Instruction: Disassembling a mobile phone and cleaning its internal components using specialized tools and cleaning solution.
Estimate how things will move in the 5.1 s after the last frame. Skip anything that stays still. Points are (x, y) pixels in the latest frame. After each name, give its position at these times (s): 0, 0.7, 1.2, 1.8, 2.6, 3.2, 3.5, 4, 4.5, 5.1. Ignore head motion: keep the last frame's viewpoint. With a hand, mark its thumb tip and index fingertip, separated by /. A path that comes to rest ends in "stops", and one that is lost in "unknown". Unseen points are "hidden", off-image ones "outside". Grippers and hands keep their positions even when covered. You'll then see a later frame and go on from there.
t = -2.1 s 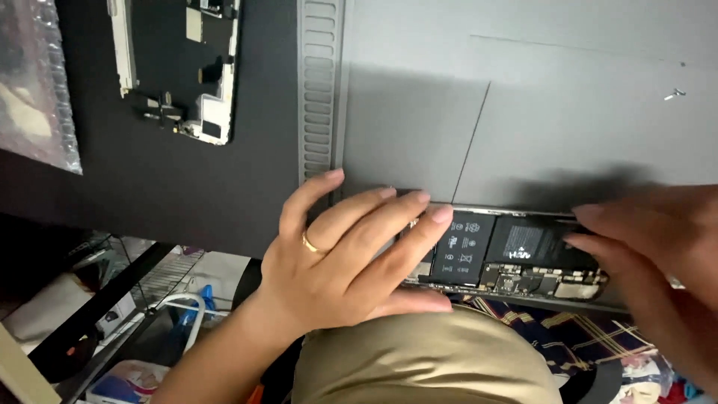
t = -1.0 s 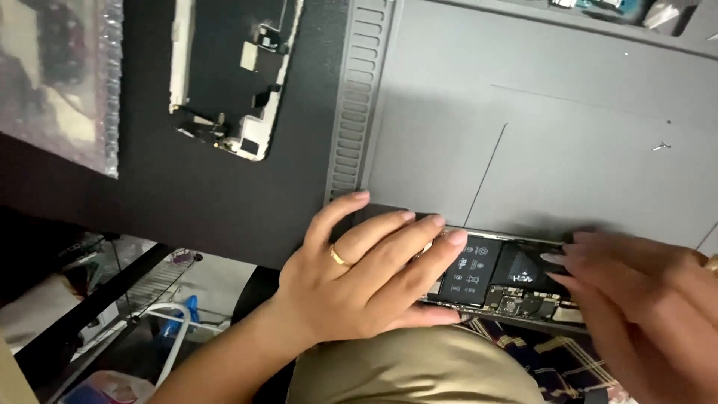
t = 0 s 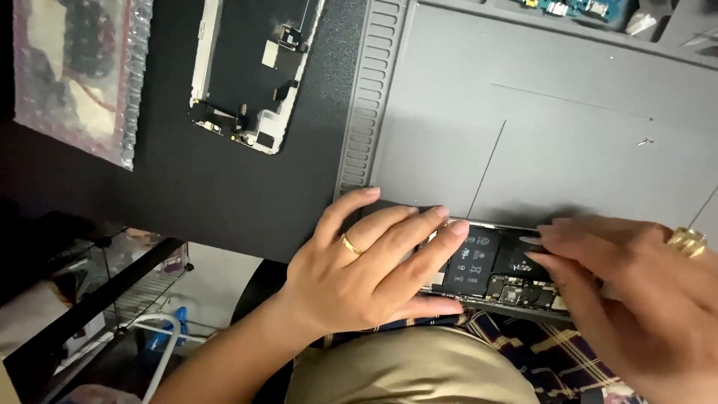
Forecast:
opened phone body with exposed battery: (507, 267) (504, 270) (505, 268) (500, 270) (495, 284) (515, 292) (512, 279) (519, 284) (511, 281) (510, 277)
flat metal pry blade with black grip: (537, 242) (514, 230) (509, 219) hidden hidden hidden hidden (544, 241) (529, 240) (525, 227)
left hand: (473, 313)/(458, 225) (480, 316)/(462, 226) (479, 308)/(459, 225) (477, 316)/(471, 238) (477, 323)/(501, 268) (494, 325)/(530, 282) (493, 318)/(507, 255) (495, 331)/(478, 251) (484, 335)/(472, 248) (483, 329)/(473, 243)
right hand: (552, 252)/(547, 232) (512, 242)/(517, 219) (510, 235)/(507, 201) (556, 260)/(524, 233) (543, 275)/(555, 273) (563, 278)/(559, 249) (547, 265)/(536, 237) (550, 254)/(558, 239) (535, 252)/(531, 231) (529, 237)/(525, 207)

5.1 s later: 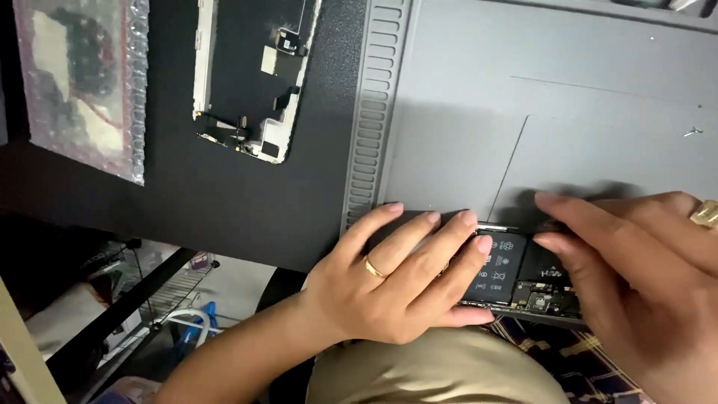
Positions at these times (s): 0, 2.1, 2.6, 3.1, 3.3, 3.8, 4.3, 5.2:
opened phone body with exposed battery: (527, 274) (574, 286) (574, 286) (574, 286) (566, 290) (559, 276) (549, 279) (562, 286)
flat metal pry blade with black grip: (544, 220) outside outside outside outside outside (633, 251) (620, 268)

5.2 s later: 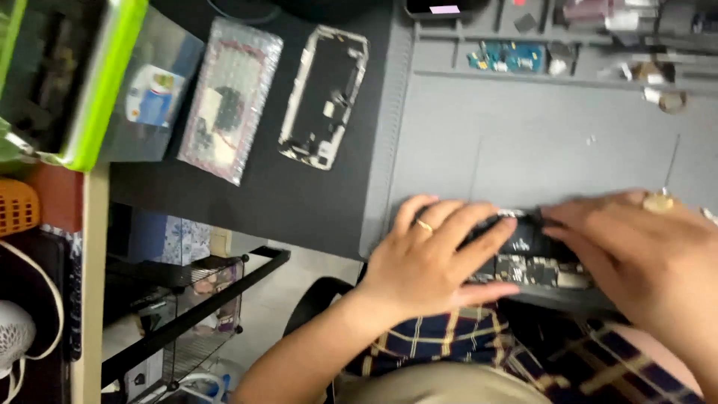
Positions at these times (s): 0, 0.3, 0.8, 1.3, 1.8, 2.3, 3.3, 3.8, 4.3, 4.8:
flat metal pry blade with black grip: (543, 219) (554, 205) (550, 199) (534, 214) (497, 213) (491, 203) (491, 197) (488, 211) hidden hidden
left hand: (523, 291)/(511, 219) (525, 285)/(513, 219) (529, 284)/(517, 218) (483, 282)/(459, 209) (478, 279)/(452, 201) (477, 279)/(451, 200) (476, 281)/(454, 203) (476, 286)/(459, 211) (478, 275)/(470, 216) (485, 280)/(463, 222)
right hand: (554, 226)/(548, 214) (571, 208)/(554, 188) (567, 191)/(552, 176) (550, 225)/(550, 211) (506, 217)/(512, 216) (498, 210)/(497, 192) (496, 203)/(493, 179) (499, 219)/(493, 197) (531, 220)/(514, 209) (540, 209)/(504, 196)

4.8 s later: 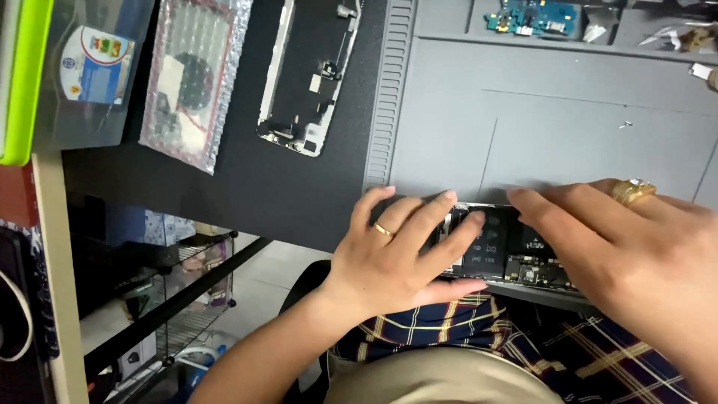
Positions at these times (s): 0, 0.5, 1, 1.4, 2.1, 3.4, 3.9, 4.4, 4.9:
opened phone body with exposed battery: (516, 246) (515, 247) (515, 246) (512, 245) (516, 246) (529, 249) (526, 248) (532, 249) (535, 252)
flat metal pry blade with black grip: hidden hidden hidden hidden hidden hidden (572, 215) (573, 203) (571, 198)
left hand: (494, 282)/(473, 221) (495, 280)/(475, 220) (493, 280)/(482, 213) (494, 281)/(481, 213) (498, 289)/(475, 214) (495, 280)/(500, 220) (511, 286)/(519, 225) (515, 285)/(522, 226) (513, 291)/(525, 228)
right hand: (561, 206)/(520, 190) (558, 204)/(519, 192) (555, 201)/(519, 192) (524, 209)/(513, 189) (573, 209)/(528, 197) (616, 213)/(581, 200) (585, 217)/(572, 191) (590, 198)/(580, 179) (585, 200)/(578, 168)

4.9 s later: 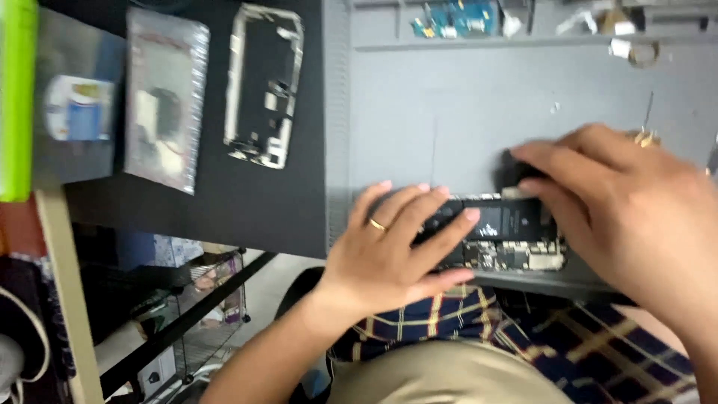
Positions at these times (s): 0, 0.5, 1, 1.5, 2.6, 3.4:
opened phone body with exposed battery: (488, 233) (489, 240) (487, 241) (483, 239) (472, 232) (465, 231)
flat metal pry blade with black grip: (518, 178) (523, 196) (516, 202) (493, 206) (472, 194) (482, 196)
left hand: (476, 274)/(472, 211) (475, 275)/(469, 218) (473, 276)/(466, 218) (475, 278)/(465, 218) (455, 279)/(438, 213) (459, 278)/(430, 212)
right hand: (530, 179)/(521, 150) (536, 202)/(518, 175) (532, 209)/(520, 185) (509, 206)/(497, 193) (474, 201)/(464, 173) (479, 206)/(478, 183)

